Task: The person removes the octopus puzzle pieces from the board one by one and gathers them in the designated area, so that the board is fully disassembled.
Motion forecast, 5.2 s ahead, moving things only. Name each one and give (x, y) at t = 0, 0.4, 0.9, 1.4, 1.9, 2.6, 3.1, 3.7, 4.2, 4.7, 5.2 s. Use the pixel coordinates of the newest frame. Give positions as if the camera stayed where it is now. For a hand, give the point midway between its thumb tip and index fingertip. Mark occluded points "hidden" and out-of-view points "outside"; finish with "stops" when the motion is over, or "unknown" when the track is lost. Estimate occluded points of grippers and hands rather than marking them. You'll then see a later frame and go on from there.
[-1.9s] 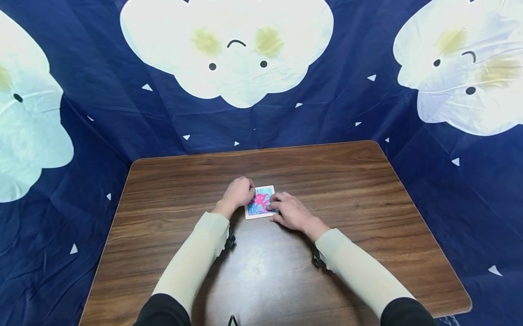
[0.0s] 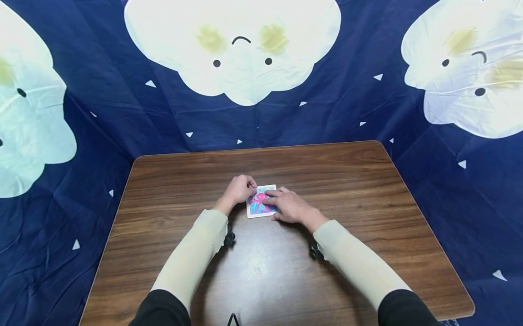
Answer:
light blue corner puzzle piece: (254, 192) (252, 191) (253, 191) (252, 191) (252, 191) (252, 191) (251, 191) (228, 188) (204, 193) (197, 197) (196, 197)
left hand: (248, 191) (246, 189) (247, 189) (246, 189) (247, 188) (247, 188) (245, 187) (219, 185) (193, 190) (187, 195) (187, 194)

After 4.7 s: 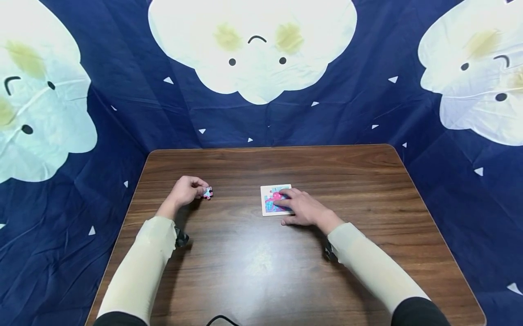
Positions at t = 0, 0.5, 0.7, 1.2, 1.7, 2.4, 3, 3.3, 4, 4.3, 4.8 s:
left hand: (198, 189) (198, 189) (195, 188) (196, 189) (198, 188) (248, 188) (265, 189) (265, 189) (261, 192) (264, 193) (268, 188)

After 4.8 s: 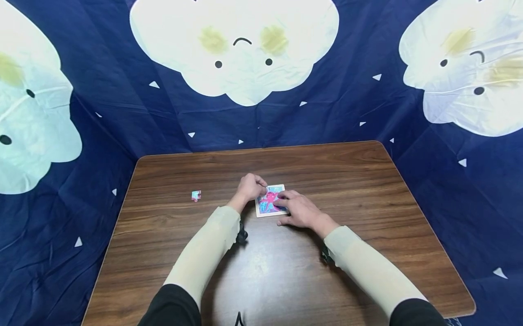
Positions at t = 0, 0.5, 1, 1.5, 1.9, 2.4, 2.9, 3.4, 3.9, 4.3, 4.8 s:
blue and pink edge puzzle piece: (270, 190) (267, 186) (243, 183) (218, 188) (215, 190) stops
left hand: (260, 189) (256, 187) (230, 182) (205, 187) (202, 189) (199, 191) (199, 192) (200, 188) (215, 185) (245, 188) (267, 192)

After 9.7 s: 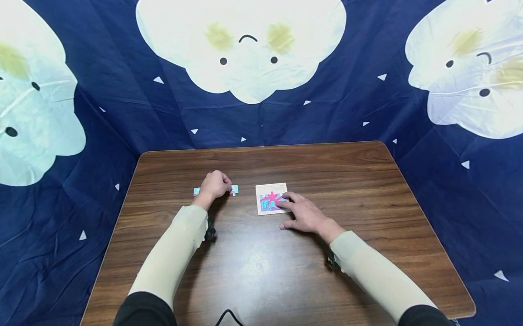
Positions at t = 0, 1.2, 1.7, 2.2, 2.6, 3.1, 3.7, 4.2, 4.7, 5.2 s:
left hand: (223, 187) (237, 190) (253, 193) (257, 196) (256, 198) (254, 199) (254, 199) (253, 198) (253, 198) (249, 194)

